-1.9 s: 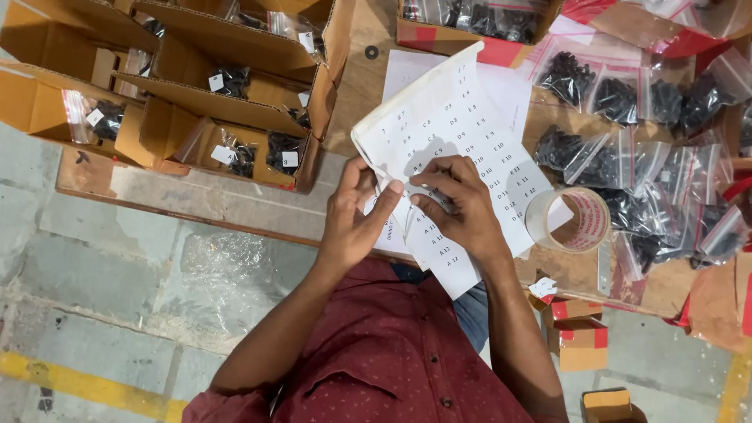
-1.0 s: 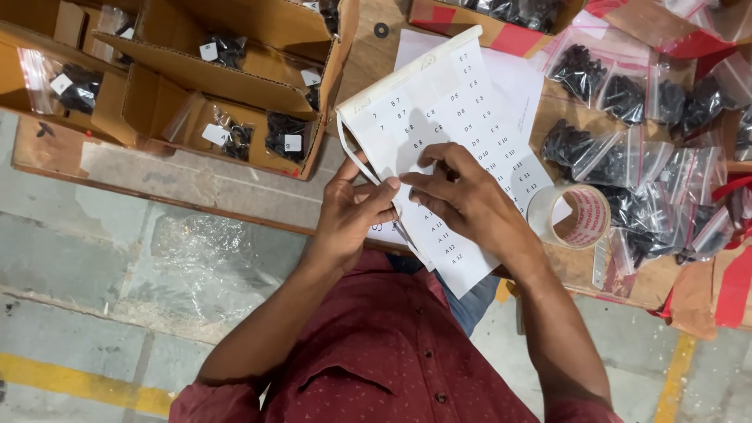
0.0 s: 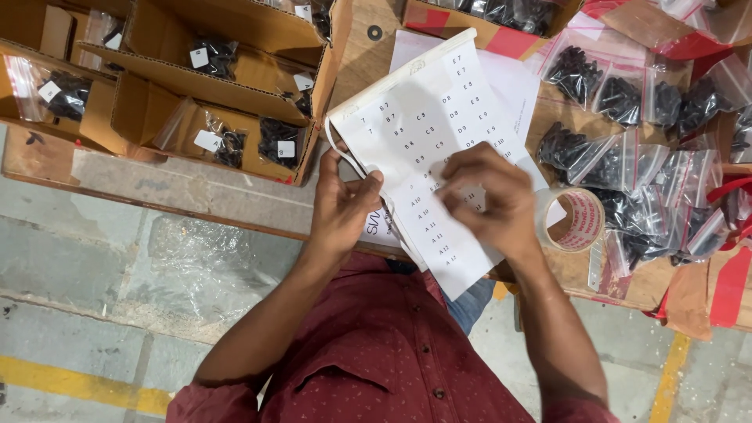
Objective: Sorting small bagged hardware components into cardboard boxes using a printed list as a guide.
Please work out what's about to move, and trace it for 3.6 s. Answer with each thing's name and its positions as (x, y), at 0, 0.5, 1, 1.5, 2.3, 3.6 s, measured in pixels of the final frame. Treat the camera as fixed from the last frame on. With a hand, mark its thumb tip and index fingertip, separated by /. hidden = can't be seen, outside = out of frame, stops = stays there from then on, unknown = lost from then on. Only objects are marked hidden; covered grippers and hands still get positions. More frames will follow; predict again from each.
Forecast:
white printed label sheet: (432, 159) (438, 175) stops
small white label: (438, 190) (448, 173) (430, 170) (430, 167) (466, 148) (462, 169)
small zip bag of black parts: hidden hidden hidden hidden (469, 120) (469, 161)
left hand: (377, 173)/(355, 142) (447, 149)/(455, 130) (495, 9)/outside outside (466, 107)/(472, 107) (435, 133)/(446, 138)
right hand: (433, 210)/(433, 201) (462, 181)/(471, 168) (457, 187)/(468, 172) (459, 189)/(465, 173) (501, 161)/(511, 133) (473, 156)/(465, 150)

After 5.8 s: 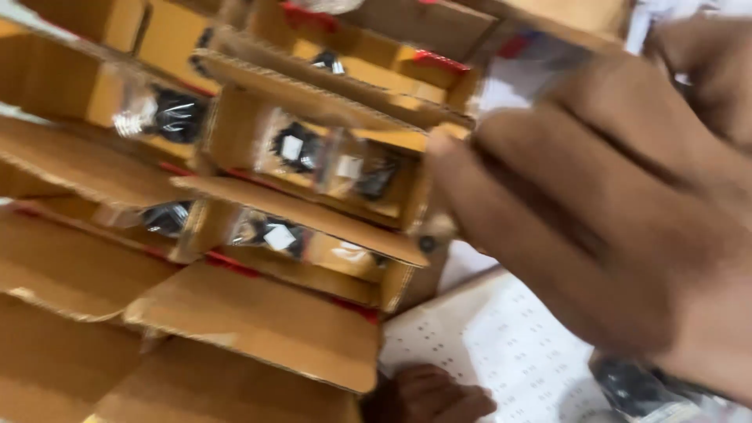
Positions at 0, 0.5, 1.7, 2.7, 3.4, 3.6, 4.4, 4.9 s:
white printed label sheet: (505, 358) (505, 358) (520, 397) (526, 410) outside (519, 411) outside outside
left hand: outside/(487, 415) (489, 384)/(508, 365) outside/(469, 418) outside outside outside/(439, 417) (662, 409)/(725, 417) (668, 335)/(690, 326)
right hand: (480, 202)/(433, 152) outside outside outside outside outside outside outside

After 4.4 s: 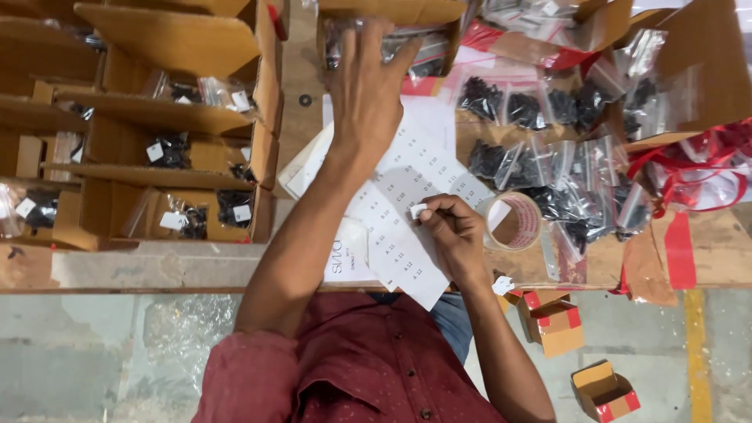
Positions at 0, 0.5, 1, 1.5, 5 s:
small white label: (418, 211) (416, 211) (442, 192) (414, 172) hidden
small zip bag of black parts: hidden (426, 46) (409, 142) (402, 175) outside
left hand: (392, 74)/(413, 48) (411, 46)/(414, 28) (388, 105)/(401, 108) (390, 163)/(419, 168) unknown
right hand: (427, 214)/(426, 207) (424, 216)/(422, 209) (446, 194)/(441, 189) (424, 178)/(424, 177) outside

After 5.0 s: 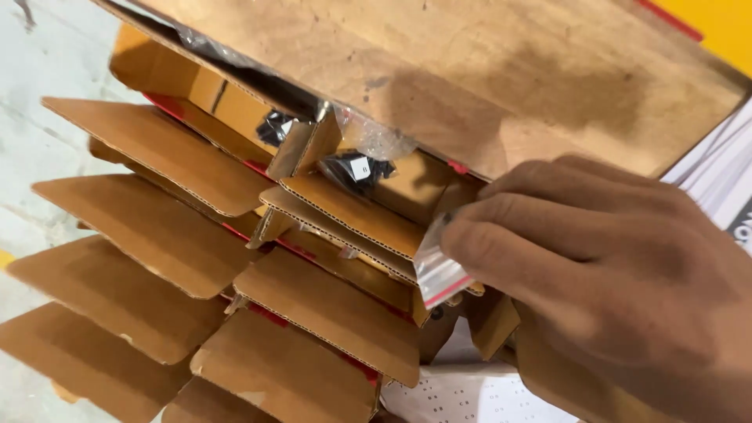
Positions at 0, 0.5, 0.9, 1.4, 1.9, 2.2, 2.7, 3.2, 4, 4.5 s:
white printed label sheet: (470, 399) (470, 399) (470, 399) outside outside outside (529, 409) outside (520, 414) (515, 405)
small zip bag of black parts: (442, 264) (421, 203) (421, 203) hidden hidden hidden hidden hidden hidden hidden
right hand: (484, 266)/(460, 239) (462, 136)/(420, 118) outside outside outside outside outside outside outside outside

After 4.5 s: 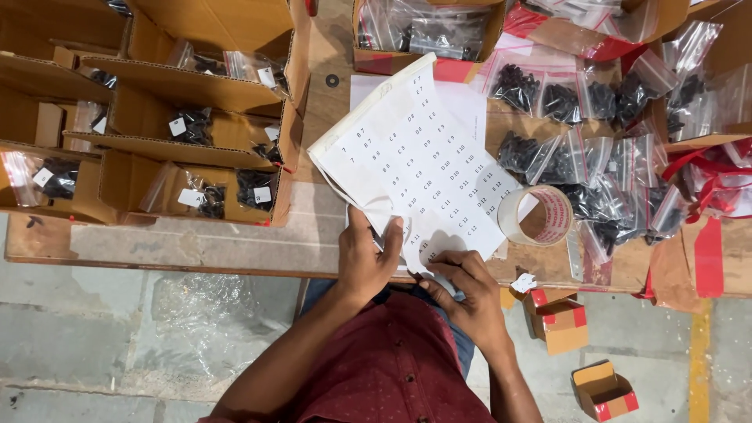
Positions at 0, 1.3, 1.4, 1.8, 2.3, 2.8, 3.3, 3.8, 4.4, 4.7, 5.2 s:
left hand: (399, 223)/(377, 206) (402, 221)/(378, 195) (402, 221)/(379, 194) (402, 220)/(378, 194) (402, 220)/(378, 195) (404, 222)/(379, 196) (385, 225)/(353, 175) (383, 241)/(315, 183) (377, 231)/(340, 175) (389, 235)/(360, 182) (389, 250)/(341, 185)
right hand: (424, 285)/(430, 266) (429, 285)/(434, 264) (428, 285)/(434, 264) (428, 286)/(433, 266) (428, 287)/(432, 267) (427, 287)/(432, 266) (426, 287)/(430, 268) (422, 283)/(428, 264) (425, 278)/(428, 263) (436, 250)/(428, 237) (410, 245)/(380, 228)

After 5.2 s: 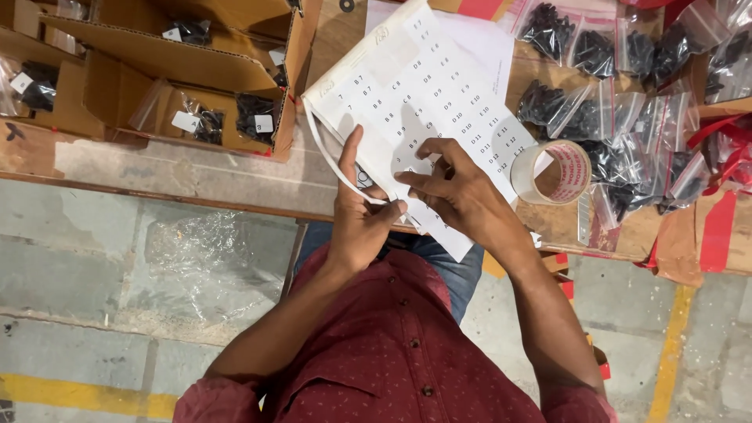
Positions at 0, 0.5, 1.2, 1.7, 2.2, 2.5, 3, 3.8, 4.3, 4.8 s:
small white label: hidden (406, 190) (410, 193) (438, 156) (472, 140) (473, 138) (473, 140) (462, 113) (463, 114) (457, 128)
small zip bag of black parts: hidden hidden hidden hidden hidden hidden outside (455, 104) (459, 115) (453, 131)
left hand: (404, 204)/(358, 128) (403, 199)/(347, 124) (402, 200)/(347, 128) (387, 216)/(347, 164) outside outside outside (448, 80)/(446, 99) (440, 88)/(442, 109) (438, 101)/(436, 123)
right hand: (426, 200)/(397, 178) (415, 194)/(405, 178) (422, 199)/(413, 187) (441, 169)/(437, 155) (476, 142)/(477, 137) (472, 144)/(473, 139) (471, 143)/(471, 139) (468, 119)/(502, 89) (481, 108)/(511, 100) (478, 111)/(457, 117)

